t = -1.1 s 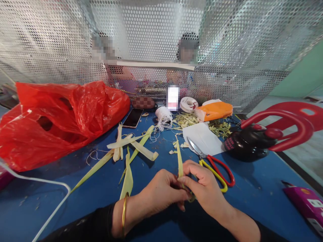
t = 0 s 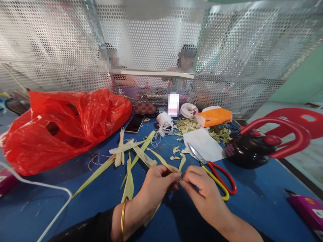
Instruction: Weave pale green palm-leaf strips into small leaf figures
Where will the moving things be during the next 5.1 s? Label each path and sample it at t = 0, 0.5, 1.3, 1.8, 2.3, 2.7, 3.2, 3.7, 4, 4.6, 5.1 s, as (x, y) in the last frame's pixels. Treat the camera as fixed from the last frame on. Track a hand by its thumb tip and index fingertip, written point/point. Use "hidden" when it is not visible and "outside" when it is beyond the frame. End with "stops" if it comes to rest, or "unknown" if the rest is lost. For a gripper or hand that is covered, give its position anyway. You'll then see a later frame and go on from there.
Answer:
pale green woven palm-leaf strips: (179, 177) (183, 180) (180, 174) (180, 174) (180, 175) (181, 176) (180, 175) (179, 171) (178, 174) (181, 174) (183, 185)
left hand: (184, 174)/(181, 175) (189, 179)/(187, 183) (181, 171)/(187, 179) (183, 173)/(186, 178) (183, 173)/(186, 172) (185, 178)/(187, 179) (184, 174)/(185, 177) (181, 167)/(181, 167) (181, 169)/(180, 170) (184, 170)/(187, 176) (189, 185)/(187, 191)
right hand: (181, 179)/(185, 192) (183, 171)/(185, 180) (183, 174)/(185, 181) (184, 172)/(187, 180) (187, 172)/(188, 179) (183, 172)/(186, 181) (183, 171)/(187, 178) (183, 170)/(182, 179) (182, 176)/(186, 188) (184, 168)/(182, 174) (185, 172)/(187, 180)

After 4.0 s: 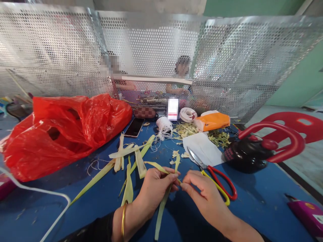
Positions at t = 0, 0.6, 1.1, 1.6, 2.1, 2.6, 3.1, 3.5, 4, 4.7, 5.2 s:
pale green woven palm-leaf strips: (178, 179) (181, 179) (183, 191) (181, 182) (183, 186) (180, 195) (179, 191) (169, 176) (170, 176) (176, 185) (182, 184)
left hand: (181, 174)/(180, 175) (184, 175)/(187, 181) (189, 191)/(187, 197) (183, 186)/(187, 179) (184, 192)/(189, 189) (186, 217)/(191, 225) (184, 188)/(186, 195) (173, 167)/(178, 170) (174, 170)/(178, 172) (183, 179)/(185, 184) (184, 182)/(187, 186)
right hand: (182, 182)/(186, 194) (184, 173)/(182, 179) (185, 177)/(187, 185) (190, 166)/(187, 172) (183, 174)/(185, 182) (174, 193)/(176, 197) (185, 198)/(180, 203) (181, 193)/(168, 190) (181, 200)/(172, 196) (181, 198)/(174, 201) (184, 175)/(186, 185)

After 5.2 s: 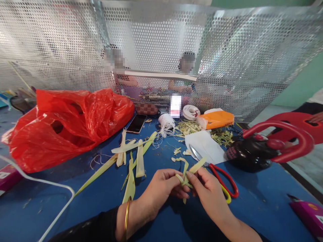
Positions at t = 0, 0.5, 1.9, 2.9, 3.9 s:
left hand: (186, 178)/(189, 182) (188, 180)/(188, 182) (190, 193)/(187, 195) (186, 183)/(183, 186) (183, 185)/(185, 188)
right hand: (186, 172)/(188, 181) (185, 170)/(188, 181) (185, 177)/(191, 188) (193, 183)/(190, 181) (195, 181)/(199, 192)

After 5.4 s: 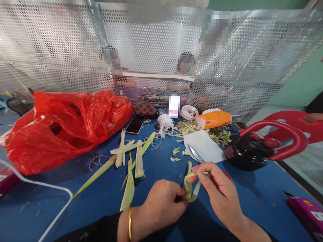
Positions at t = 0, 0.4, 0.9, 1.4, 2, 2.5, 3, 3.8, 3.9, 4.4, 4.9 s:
pale green woven palm-leaf strips: (189, 192) (189, 194) (184, 184) (181, 179) (177, 171) (174, 166) (175, 167) (177, 170) (176, 169) (182, 176) (179, 175)
left hand: (182, 203)/(177, 207) (190, 209)/(193, 213) (190, 194)/(188, 200) (187, 183)/(185, 192) (185, 179)/(184, 183) (180, 168)/(181, 179) (180, 167)/(179, 176) (182, 171)/(180, 174) (182, 171)/(180, 173) (188, 180)/(181, 176) (185, 177)/(179, 181)
right hand: (200, 172)/(197, 176) (192, 177)/(188, 182) (186, 172)/(188, 182) (197, 168)/(195, 167) (178, 186)/(178, 198) (185, 200)/(193, 212) (183, 214)/(189, 220) (177, 217)/(180, 232) (181, 209)/(181, 219) (184, 179)/(190, 191) (191, 178)/(198, 192)

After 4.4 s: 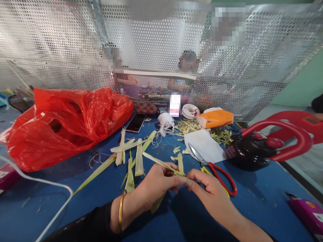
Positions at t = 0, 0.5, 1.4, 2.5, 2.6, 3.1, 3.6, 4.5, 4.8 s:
pale green woven palm-leaf strips: (182, 175) (179, 174) (187, 191) (188, 193) (189, 195) (184, 182) (187, 186) (181, 177) (181, 177)
left hand: (188, 180)/(181, 175) (185, 177)/(179, 181) (193, 194)/(194, 203) (200, 222)/(192, 224) (202, 227)/(193, 229) (184, 169)/(194, 188) (193, 185)/(194, 197) (186, 173)/(183, 182) (186, 173)/(184, 182)
right hand: (184, 178)/(190, 191) (192, 177)/(198, 192) (189, 173)/(192, 184) (184, 186)/(190, 193) (183, 186)/(189, 193) (197, 162)/(195, 172) (187, 175)/(190, 183) (186, 179)/(192, 194) (188, 174)/(193, 189)

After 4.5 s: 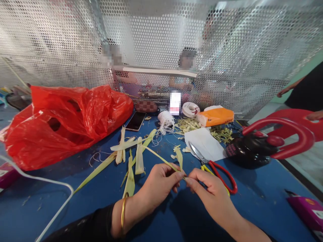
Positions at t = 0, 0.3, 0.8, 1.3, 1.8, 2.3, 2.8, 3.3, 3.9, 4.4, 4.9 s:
pale green woven palm-leaf strips: (182, 175) (182, 175) (188, 188) (181, 166) (183, 172) (178, 167) (181, 171) (181, 174) (187, 188) (189, 195) (184, 177)
left hand: (187, 172)/(184, 180) (186, 172)/(185, 180) (196, 190)/(190, 196) (186, 169)/(187, 164) (189, 175)/(191, 171) (183, 171)/(184, 168) (186, 173)/(185, 174) (183, 172)/(183, 174) (193, 190)/(191, 202) (195, 203)/(193, 212) (186, 166)/(189, 180)
right hand: (186, 177)/(192, 192) (188, 172)/(193, 187) (187, 173)/(192, 186) (192, 184)/(189, 188) (180, 187)/(183, 198) (185, 186)/(187, 196) (184, 177)/(187, 190) (185, 183)/(187, 196) (185, 179)/(186, 184) (188, 179)/(191, 189) (205, 160)/(203, 173)

